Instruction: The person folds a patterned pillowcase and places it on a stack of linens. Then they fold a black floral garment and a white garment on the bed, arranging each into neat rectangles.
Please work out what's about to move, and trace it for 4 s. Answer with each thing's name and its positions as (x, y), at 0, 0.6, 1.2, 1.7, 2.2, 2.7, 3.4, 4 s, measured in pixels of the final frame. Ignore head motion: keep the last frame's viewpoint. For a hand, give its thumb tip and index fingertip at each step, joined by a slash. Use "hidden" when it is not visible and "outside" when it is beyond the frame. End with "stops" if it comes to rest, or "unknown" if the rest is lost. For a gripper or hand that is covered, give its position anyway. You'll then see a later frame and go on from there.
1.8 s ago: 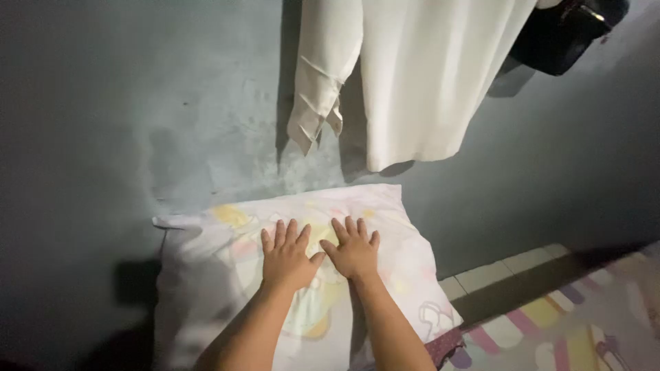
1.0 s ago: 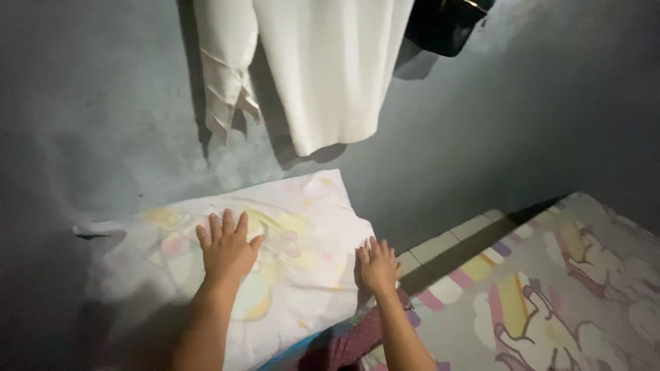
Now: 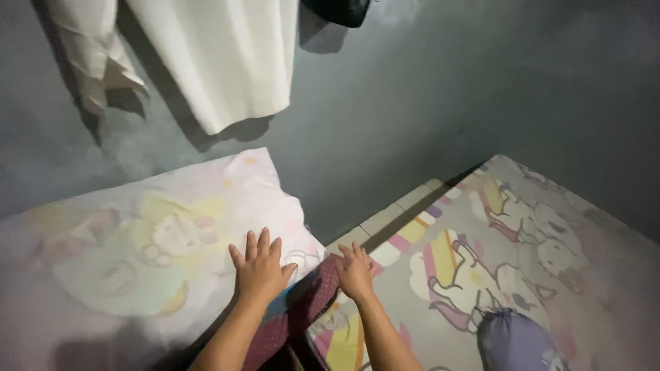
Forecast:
purple star-patterned bolster pillow: (519, 346) (519, 346) (519, 346) (519, 346) (519, 346) (519, 346) (519, 346) outside
left hand: (294, 266)/(278, 240) (335, 288)/(339, 291) (389, 308)/(379, 310) (427, 318)/(431, 328) (464, 337)/(442, 341) outside outside outside
right hand: (336, 262)/(340, 248) (390, 292)/(394, 281) (433, 321)/(442, 312) (467, 353)/(480, 350) outside outside outside outside

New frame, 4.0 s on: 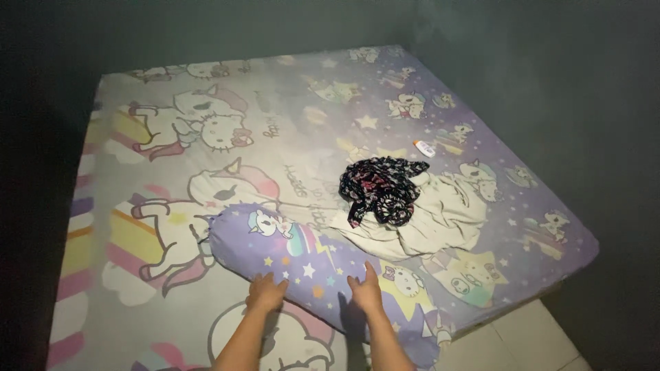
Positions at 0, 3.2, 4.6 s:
purple star-patterned bolster pillow: (322, 278) (285, 306) outside
left hand: (286, 278)/(269, 272) (232, 314)/(223, 336) outside
right hand: (350, 276)/(367, 261) (339, 284)/(339, 290) (202, 269)/(202, 265)

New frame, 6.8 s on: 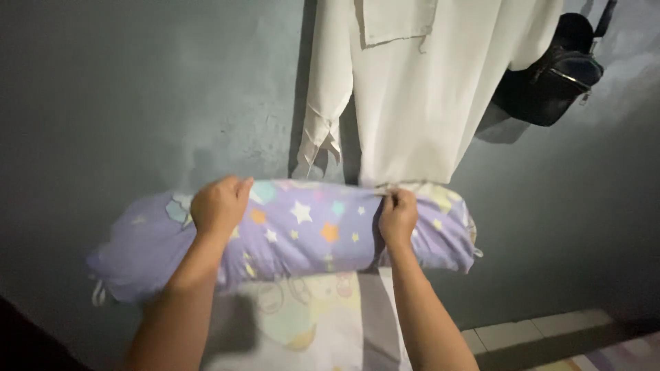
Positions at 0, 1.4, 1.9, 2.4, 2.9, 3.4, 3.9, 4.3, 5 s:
left hand: (252, 182)/(235, 197) (278, 214)/(258, 203) (279, 212)/(258, 203) (277, 215)/(258, 205) (284, 212)/(264, 198) (357, 244)/(342, 214) (448, 316)/(439, 279) outside/(520, 352) outside
right hand: (390, 195)/(390, 193) (331, 216)/(344, 205) (332, 216)/(345, 205) (341, 237)/(348, 219) (360, 250)/(373, 231) (395, 267)/(415, 245) (478, 332)/(507, 315) outside outside

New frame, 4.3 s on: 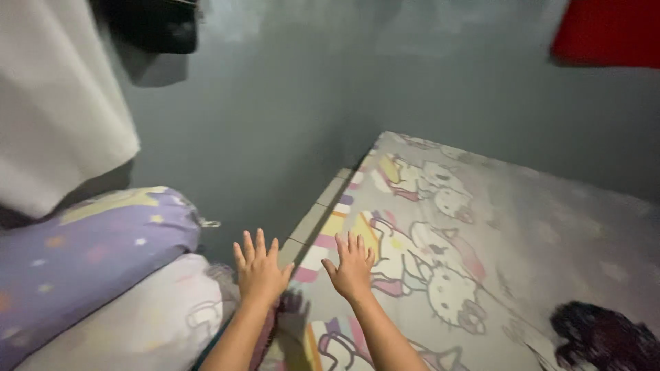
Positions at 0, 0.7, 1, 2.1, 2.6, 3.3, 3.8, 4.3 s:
left hand: (291, 267)/(274, 242) (377, 290)/(378, 292) (439, 314)/(424, 313) outside/(538, 365) outside outside outside outside
right hand: (324, 262)/(338, 236) (423, 298)/(434, 281) (470, 324)/(476, 309) outside outside outside outside outside

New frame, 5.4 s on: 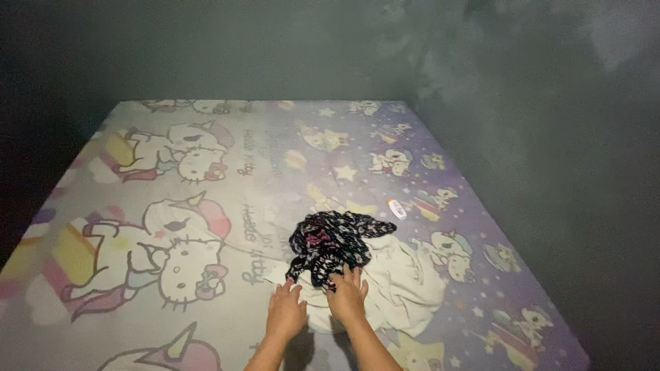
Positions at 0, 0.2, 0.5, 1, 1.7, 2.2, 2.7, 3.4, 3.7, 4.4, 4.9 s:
black floral garment: (328, 248) (328, 248) (328, 248) (328, 253) (315, 252) (312, 263) (302, 289) (268, 341) (266, 351) (241, 342) (262, 353)
left hand: (304, 303)/(299, 286) (304, 301)/(300, 286) (305, 294)/(300, 279) (300, 299)/(300, 290) (311, 304)/(321, 283) (283, 302)/(286, 294) (140, 271)/(153, 258) (204, 290)/(207, 272) (225, 280)/(241, 258) (85, 257)/(95, 247) (231, 304)/(247, 259)
right hand: (328, 292)/(330, 276) (323, 293)/(321, 275) (311, 292)/(313, 273) (310, 295)/(318, 277) (299, 298)/(298, 277) (351, 274)/(346, 271) (427, 278)/(425, 275) (314, 342)/(316, 334) (250, 337)/(260, 280) (321, 322)/(326, 304) (302, 288)/(293, 275)

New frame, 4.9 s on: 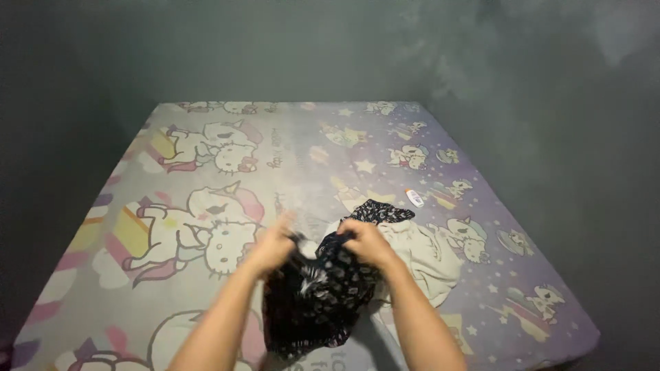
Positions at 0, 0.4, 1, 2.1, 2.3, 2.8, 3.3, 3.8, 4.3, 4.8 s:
black floral garment: (312, 297) (318, 281) (317, 290) (303, 293) (304, 294) (295, 272) (297, 273) (323, 298) (314, 304) (319, 299)
left hand: (292, 250)/(303, 217) (281, 225)/(294, 212) (311, 252)/(308, 215) (298, 226)/(306, 219) (294, 228)/(305, 220) (229, 200)/(234, 194) (209, 209)/(212, 209) (314, 233)/(322, 233) (304, 242)/(301, 238) (317, 267)/(312, 231)
right hand: (345, 243)/(338, 233) (366, 245)/(359, 237) (335, 221)/(331, 219) (337, 257)/(329, 232) (325, 261)/(326, 252) (361, 232)/(353, 220) (441, 220)/(431, 213) (328, 260)/(321, 233) (332, 272)/(330, 263) (327, 244)/(324, 247)

